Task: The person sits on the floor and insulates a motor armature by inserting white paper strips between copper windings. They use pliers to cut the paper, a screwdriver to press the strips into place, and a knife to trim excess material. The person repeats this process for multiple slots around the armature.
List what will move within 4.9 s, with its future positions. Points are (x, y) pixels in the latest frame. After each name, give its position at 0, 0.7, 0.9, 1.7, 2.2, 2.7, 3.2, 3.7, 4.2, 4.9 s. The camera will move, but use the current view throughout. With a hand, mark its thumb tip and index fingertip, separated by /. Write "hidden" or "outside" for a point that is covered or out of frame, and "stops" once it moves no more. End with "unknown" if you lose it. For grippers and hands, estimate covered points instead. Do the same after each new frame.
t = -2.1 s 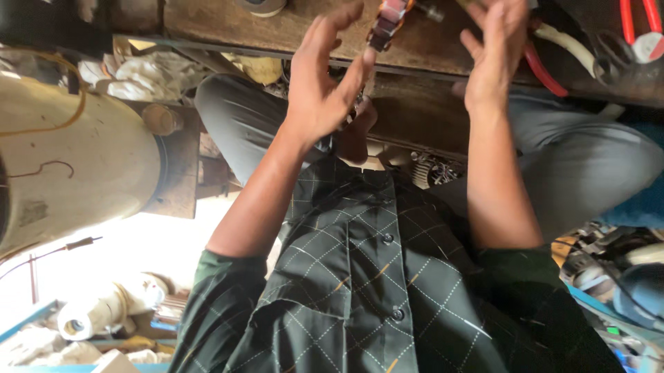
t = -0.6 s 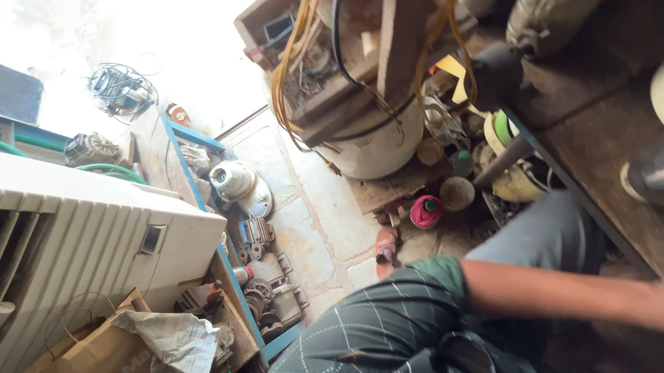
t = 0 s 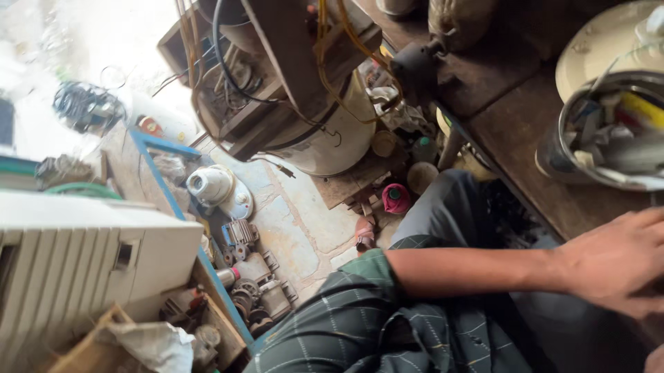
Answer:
copper-wound motor armature: (595, 251) (595, 251) (589, 259) (579, 273) (599, 287) (578, 278) (531, 273) (556, 272) (609, 297) (635, 321)
left hand: outside outside outside outside outside (659, 347)/outside (600, 342)/outside (625, 345)/outside (642, 368)/outside (632, 337)/outside
right hand: (647, 298)/(656, 289) outside outside outside outside outside outside outside outside outside

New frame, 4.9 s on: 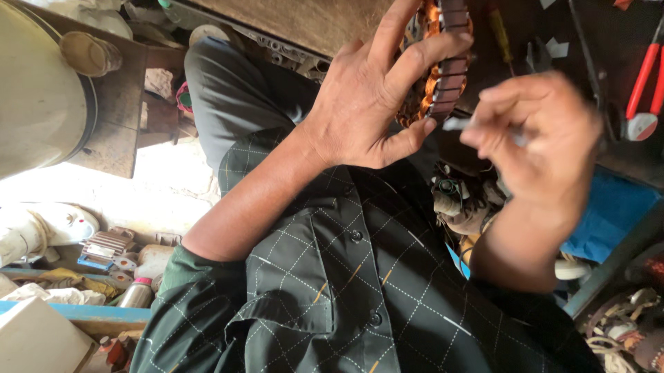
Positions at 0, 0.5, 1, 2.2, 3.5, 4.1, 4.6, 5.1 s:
copper-wound motor armature: (444, 60) (448, 62) (449, 51) (446, 64) (456, 36) (456, 30) outside outside
long white paper strip: (488, 128) (484, 111) (486, 108) (485, 123) (469, 130) (490, 103) (516, 66) (473, 88)
left hand: (417, 125)/(440, 44) (422, 123)/(430, 18) (422, 116)/(427, 13) (422, 119)/(430, 32) (439, 105)/(443, 15) (441, 94)/outside (460, 60)/outside (429, 61)/(431, 54)
right hand: (471, 126)/(489, 95) (463, 108)/(474, 95) (463, 105)/(473, 96) (447, 120)/(452, 111) (448, 113)/(466, 106) (459, 93)/(467, 90) (473, 68)/(481, 58) (496, 83)/(506, 73)

